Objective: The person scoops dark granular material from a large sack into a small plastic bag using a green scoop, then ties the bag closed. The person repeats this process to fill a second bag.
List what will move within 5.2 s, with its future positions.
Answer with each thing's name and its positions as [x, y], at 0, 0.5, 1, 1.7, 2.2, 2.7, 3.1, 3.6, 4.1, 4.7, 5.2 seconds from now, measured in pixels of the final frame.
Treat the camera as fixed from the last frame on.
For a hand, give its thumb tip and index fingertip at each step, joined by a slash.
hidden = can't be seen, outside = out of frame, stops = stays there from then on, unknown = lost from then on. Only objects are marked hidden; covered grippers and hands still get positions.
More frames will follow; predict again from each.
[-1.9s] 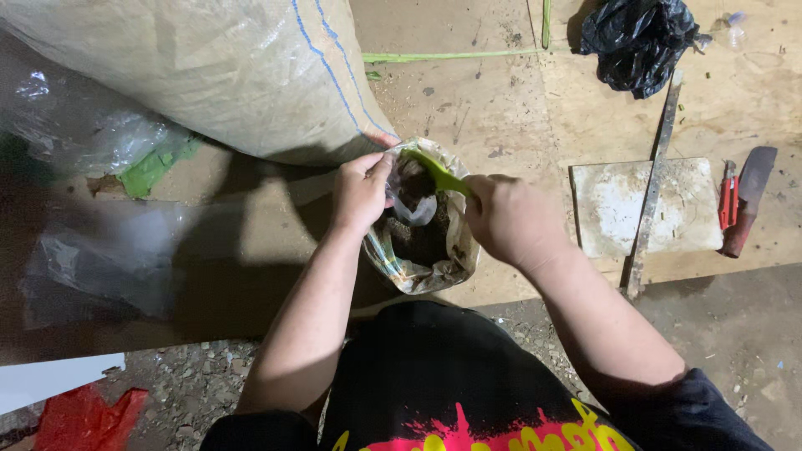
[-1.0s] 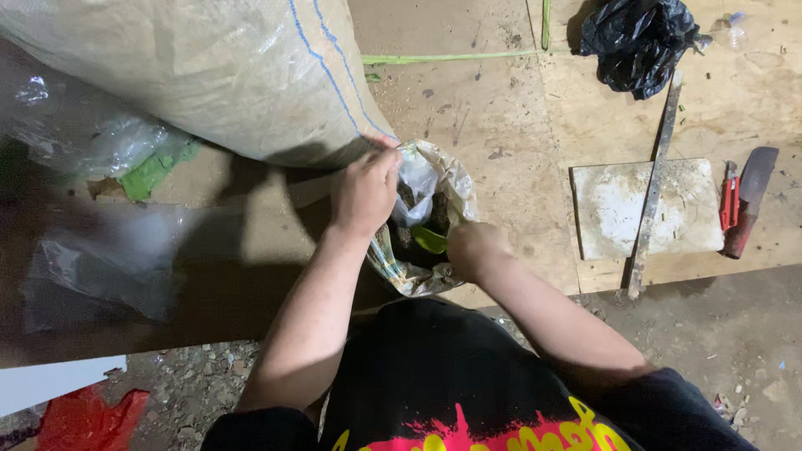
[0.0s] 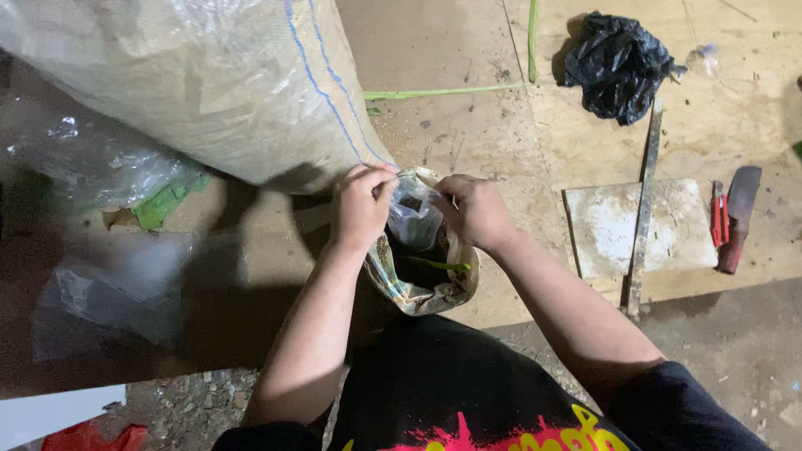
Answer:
small clear plastic bag of dark granules: [415, 213] [412, 216] [420, 211] [421, 216] [414, 234] [421, 207] [430, 189] [436, 192] [432, 188] [423, 178] [432, 187]
left hand: [392, 180]/[394, 176] [412, 207]/[417, 182] [418, 196]/[422, 191] [415, 164]/[420, 181] [421, 154]/[427, 178] [410, 127]/[418, 153] [407, 127]/[425, 136] [457, 154]/[451, 139] [442, 121]/[446, 149] [426, 140]/[431, 112] [421, 150]/[431, 147]
right hand: [433, 201]/[438, 195] [419, 188]/[419, 191] [428, 187]/[433, 184] [415, 258]/[412, 179] [427, 254]/[424, 179] [418, 255]/[456, 181] [423, 242]/[448, 172] [425, 258]/[493, 149] [416, 240]/[454, 117] [419, 214]/[432, 150] [461, 156]/[452, 143]

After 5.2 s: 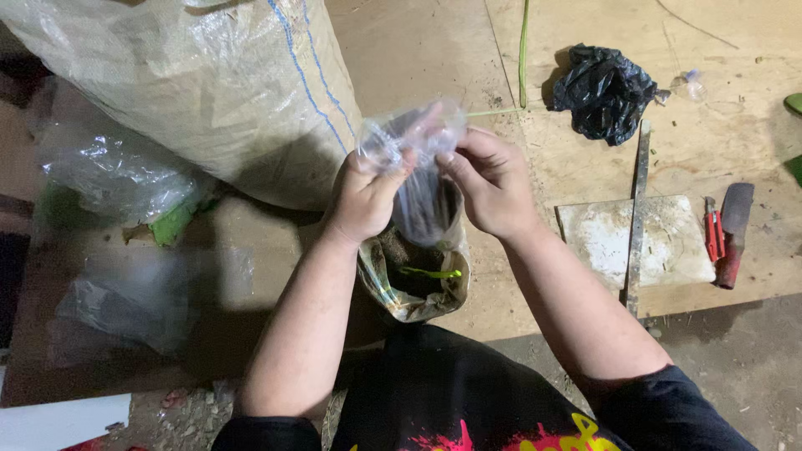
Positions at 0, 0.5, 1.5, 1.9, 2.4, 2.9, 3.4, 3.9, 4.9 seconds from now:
small clear plastic bag of dark granules: [422, 188] [445, 173] [438, 192] [457, 237] [450, 250] [444, 259] [444, 275] [440, 259] [444, 265]
left hand: [411, 156]/[420, 154] [370, 171]/[383, 170] [445, 204]/[450, 182] [468, 199]/[463, 199] [472, 213]/[477, 217] [464, 222]/[458, 230] [472, 248]/[482, 242] [458, 219]/[450, 239] [468, 236]/[463, 246]
right hand: [446, 160]/[437, 149] [469, 139]/[464, 142] [437, 181]/[441, 167] [438, 168]/[442, 164] [487, 139]/[483, 150] [473, 185]/[501, 113] [466, 230]/[498, 214] [490, 216]/[478, 111] [482, 203]/[483, 194]

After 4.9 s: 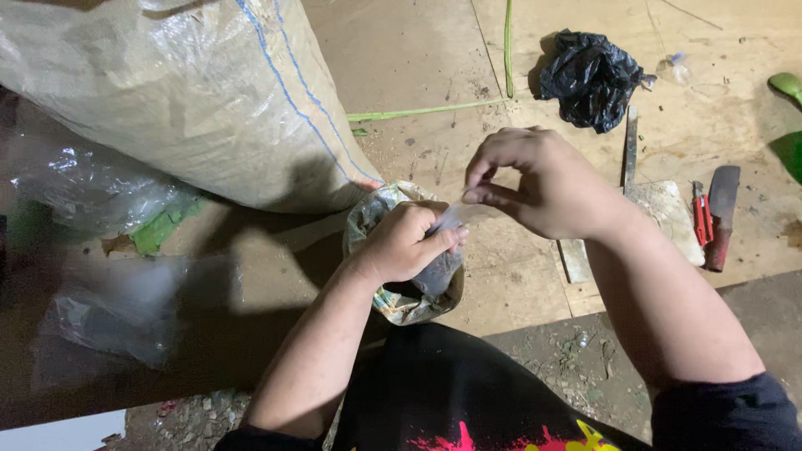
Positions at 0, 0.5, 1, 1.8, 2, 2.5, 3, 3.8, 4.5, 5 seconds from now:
small clear plastic bag of dark granules: [436, 266] [437, 265] [461, 266] [457, 254] [460, 279] [444, 290] [444, 283] [450, 284] [437, 273] [435, 283]
left hand: [460, 234]/[455, 243] [459, 234]/[465, 236] [442, 234]/[457, 171] [464, 223]/[474, 201] [468, 240]/[479, 178] [449, 287]/[455, 274] [447, 257]/[466, 246] [450, 240]/[468, 239] [442, 238]/[443, 229] [449, 264]/[432, 212]
right hand: [473, 200]/[474, 192] [447, 223]/[445, 194] [461, 210]/[462, 195] [478, 219]/[472, 209] [479, 241]/[465, 229] [466, 255]/[453, 244] [468, 254]/[460, 244] [468, 237]/[468, 241] [457, 239]/[460, 241] [472, 279]/[439, 252]

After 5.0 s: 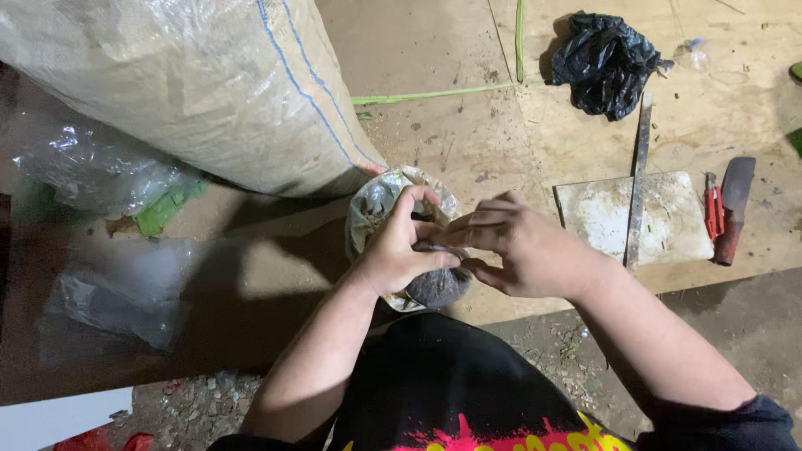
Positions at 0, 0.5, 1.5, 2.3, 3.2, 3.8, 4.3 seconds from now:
small clear plastic bag of dark granules: [439, 278] [438, 240] [430, 240] [439, 245] [438, 245] [436, 253] [435, 252]
left hand: [453, 258]/[438, 203] [451, 247]/[438, 208] [448, 243]/[445, 230] [441, 233]/[442, 229] [438, 229]/[440, 224] [431, 233]/[431, 231] [435, 227]/[434, 226]
right hand: [477, 276]/[444, 246] [463, 248]/[469, 232] [459, 237]/[469, 225] [452, 235]/[453, 232] [452, 237]/[450, 240] [445, 238]/[443, 230] [456, 237]/[447, 240]

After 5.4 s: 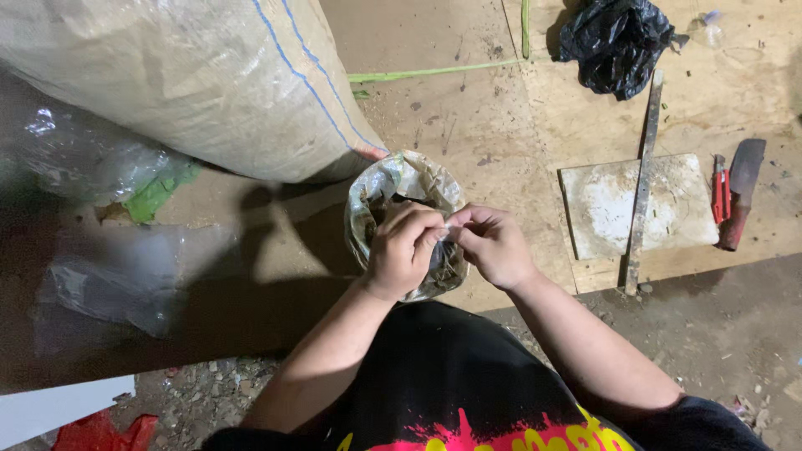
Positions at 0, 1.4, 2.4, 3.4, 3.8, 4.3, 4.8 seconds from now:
small clear plastic bag of dark granules: [441, 248] [438, 218] [434, 240] [439, 240] [434, 248] [428, 244] [426, 246]
right hand: [451, 227]/[448, 228] [456, 229]/[454, 232] [451, 233]/[449, 233] [453, 225]/[450, 227] [446, 228]/[447, 222] [437, 234]/[436, 223] [437, 234]/[430, 217]

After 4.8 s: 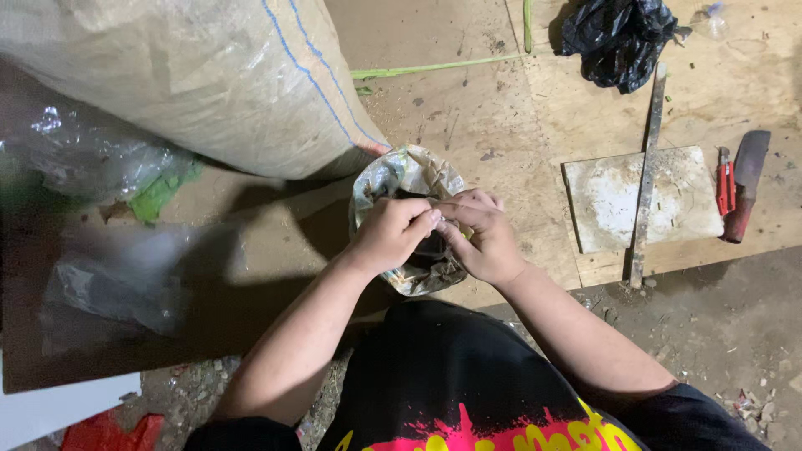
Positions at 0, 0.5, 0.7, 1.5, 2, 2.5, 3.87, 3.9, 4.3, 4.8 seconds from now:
small clear plastic bag of dark granules: [430, 241] [429, 239] [428, 241] [426, 236] [430, 230] [446, 213] [356, 221] [352, 221] [293, 245] [200, 302]
left hand: [437, 214]/[433, 226] [434, 215]/[427, 235] [436, 215]/[429, 236] [432, 213]/[427, 233] [437, 206]/[432, 227] [448, 245]/[422, 170] [368, 263]/[326, 214] [365, 266]/[322, 218] [318, 289]/[286, 259] [234, 335]/[210, 310]
right hand: [441, 229]/[434, 211] [441, 228]/[434, 215] [435, 233]/[432, 218] [435, 227]/[431, 212] [431, 218]/[430, 206] [479, 171]/[469, 170] [381, 278]/[367, 218] [378, 279]/[362, 219] [332, 292]/[303, 240] [246, 336]/[222, 293]

